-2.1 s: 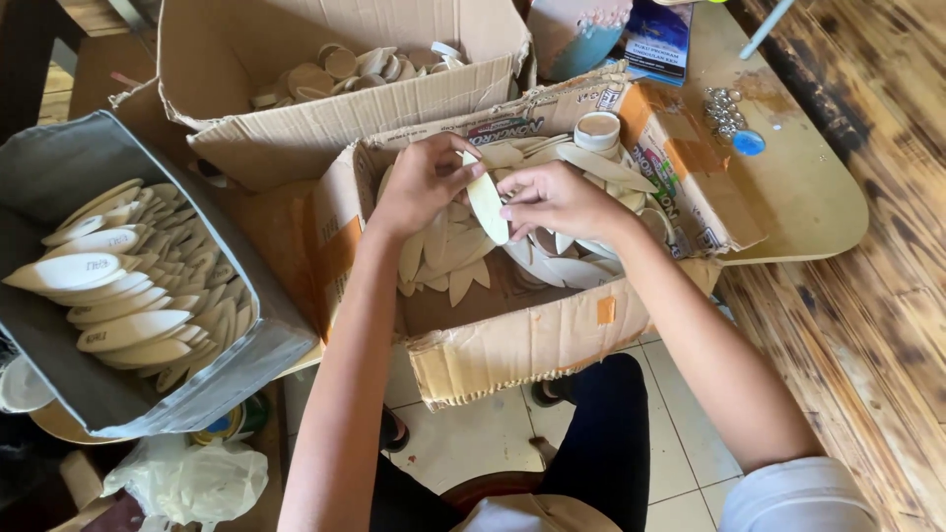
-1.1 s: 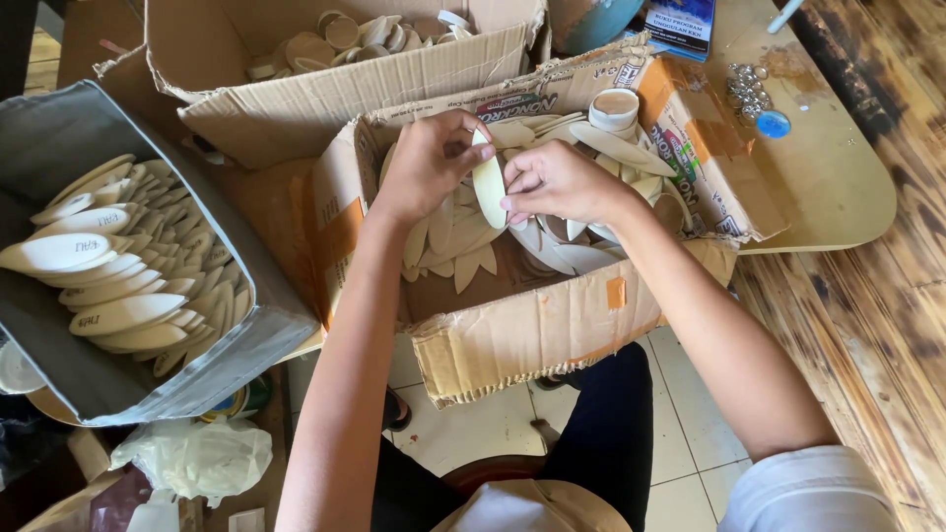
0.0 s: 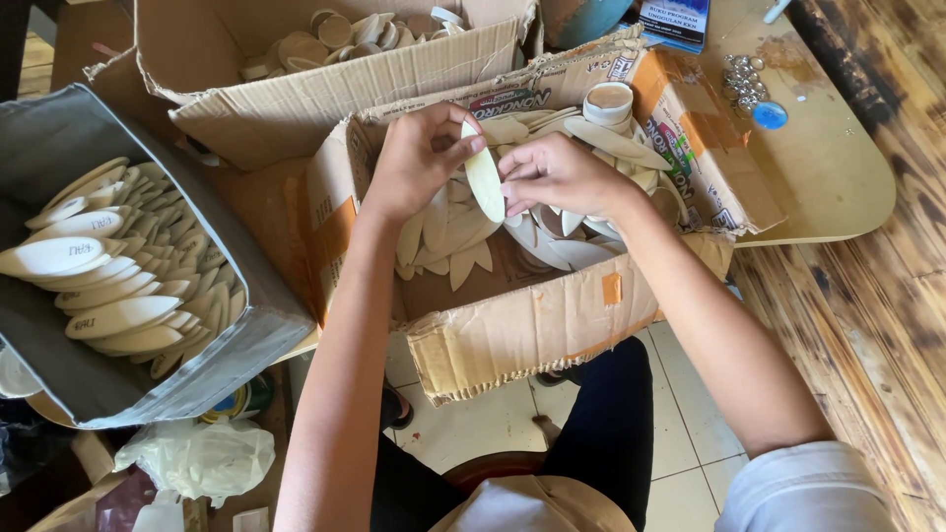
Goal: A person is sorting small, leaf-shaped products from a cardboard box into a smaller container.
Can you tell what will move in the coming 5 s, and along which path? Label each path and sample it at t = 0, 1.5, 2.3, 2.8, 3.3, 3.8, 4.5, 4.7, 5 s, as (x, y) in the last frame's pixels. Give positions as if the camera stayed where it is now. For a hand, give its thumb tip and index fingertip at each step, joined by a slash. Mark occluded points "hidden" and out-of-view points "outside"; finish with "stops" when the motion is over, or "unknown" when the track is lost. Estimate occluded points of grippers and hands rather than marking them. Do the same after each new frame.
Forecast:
pale leaf-shaped wooden piece marked KIRI: (483, 174) (484, 177) (483, 173) (483, 177) (481, 176) (490, 149) (497, 138) stops
left hand: (483, 146)/(486, 131) (479, 151)/(484, 135) (488, 142)/(482, 136) (488, 142)/(481, 144) (485, 143)/(477, 140) (473, 128)/(455, 130) (490, 149)/(490, 162) stops
right hand: (501, 195)/(484, 186) (501, 207)/(487, 193) (495, 203)/(483, 189) (496, 201)/(483, 192) (493, 203)/(480, 195) (499, 171)/(488, 152) (506, 153)/(500, 129) stops

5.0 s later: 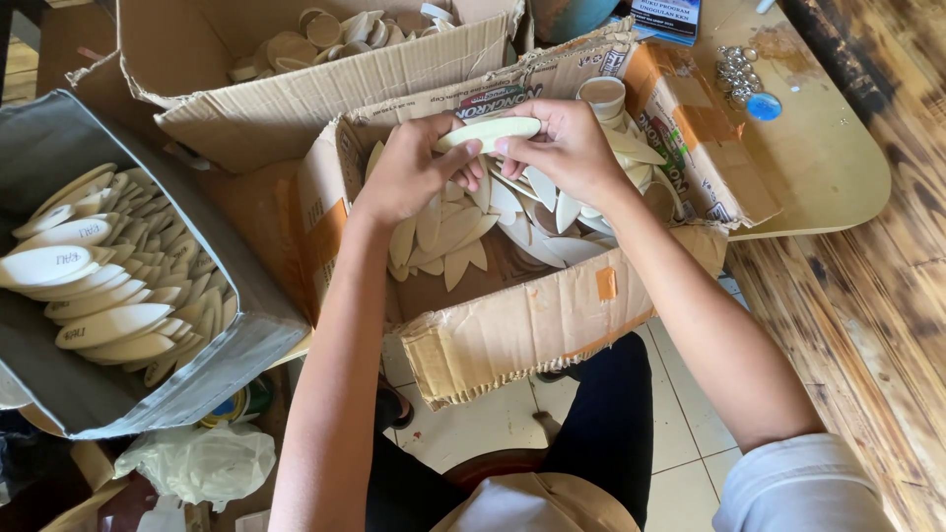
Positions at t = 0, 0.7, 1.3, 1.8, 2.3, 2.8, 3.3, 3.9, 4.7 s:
pale leaf-shaped wooden piece marked KIRI: (489, 133) (489, 132) (493, 134) (499, 152) (508, 178) (488, 171) (481, 176) stops
left hand: (482, 146)/(483, 157) (483, 146)/(483, 155) (485, 151)/(487, 163) (489, 171)/(492, 187) (481, 205)/(492, 206) (473, 208)/(477, 206) (469, 214)/(469, 214) (469, 219)/(472, 220) (472, 219)/(478, 220)
right hand: (495, 146)/(492, 132) (497, 143)/(494, 131) (501, 141)/(497, 127) (502, 161)/(501, 139) (513, 154)/(511, 142) (493, 190)/(479, 166) (484, 195)/(476, 179) (479, 201)/(478, 184) (481, 203)/(478, 185)

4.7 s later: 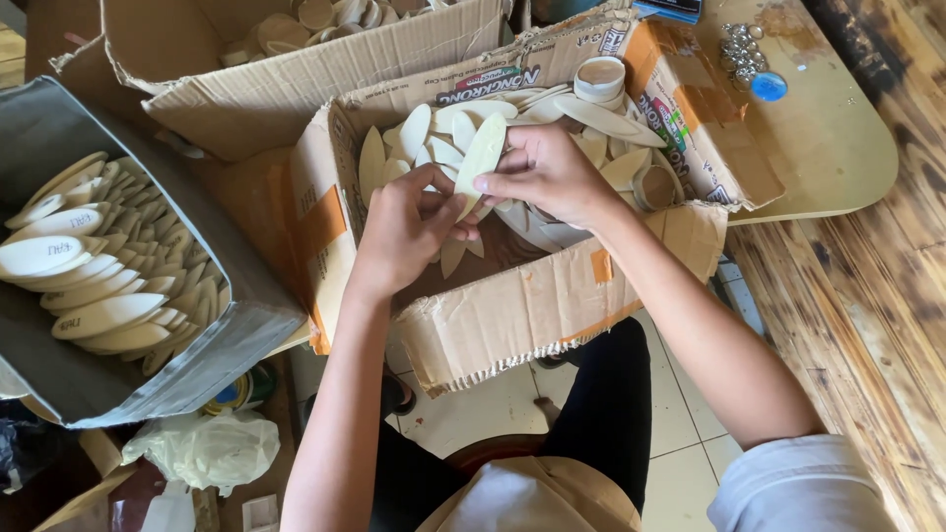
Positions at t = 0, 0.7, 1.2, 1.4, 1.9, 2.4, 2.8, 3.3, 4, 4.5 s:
pale leaf-shaped wooden piece marked KIRI: (479, 163) (480, 161) (480, 164) (486, 170) (468, 168) (470, 163) (462, 153) (459, 124) (13, 282) (20, 246)
left hand: (465, 203)/(471, 204) (464, 199)/(469, 204) (464, 201)/(469, 206) (468, 205)/(471, 210) (454, 186)/(451, 167) (446, 176)/(449, 174) (463, 188)/(462, 182) (469, 214)/(461, 196) (476, 227)/(483, 221) (496, 234)/(501, 234)
right hand: (475, 186)/(471, 168) (470, 168)/(466, 165) (493, 119)/(476, 156) (496, 125)/(492, 153) (490, 147)/(483, 145) (500, 160)/(474, 139) (494, 138)/(497, 109) (460, 149)/(459, 111) (22, 291)/(4, 271) (79, 288)/(49, 267)

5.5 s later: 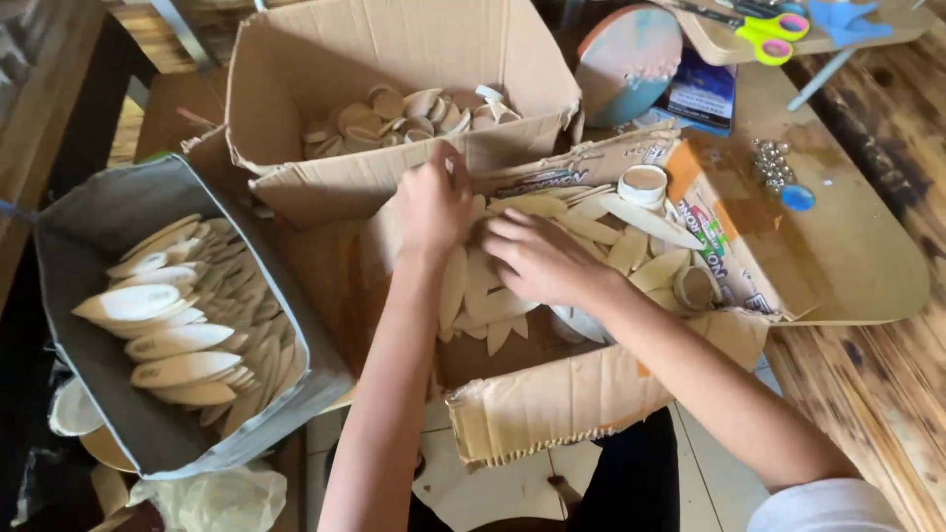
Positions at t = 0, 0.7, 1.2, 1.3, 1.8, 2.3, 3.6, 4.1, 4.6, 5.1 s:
pale leaf-shaped wooden piece: hidden (464, 299) (537, 262) (544, 245) (538, 253) (534, 261) stops
left hand: (459, 164)/(458, 167) (466, 171)/(463, 172) (540, 256)/(544, 255) (529, 265)/(538, 264) (528, 251)/(531, 251) (522, 255)/(530, 259) stops
right hand: (498, 264)/(484, 258) (497, 282)/(472, 263) (575, 260)/(571, 245) (574, 251)/(570, 236) (561, 255)/(545, 248) (557, 269)/(544, 262) (545, 281)/(541, 267) (544, 273)/(536, 270) (539, 270)/(538, 281) (540, 264)/(539, 284)

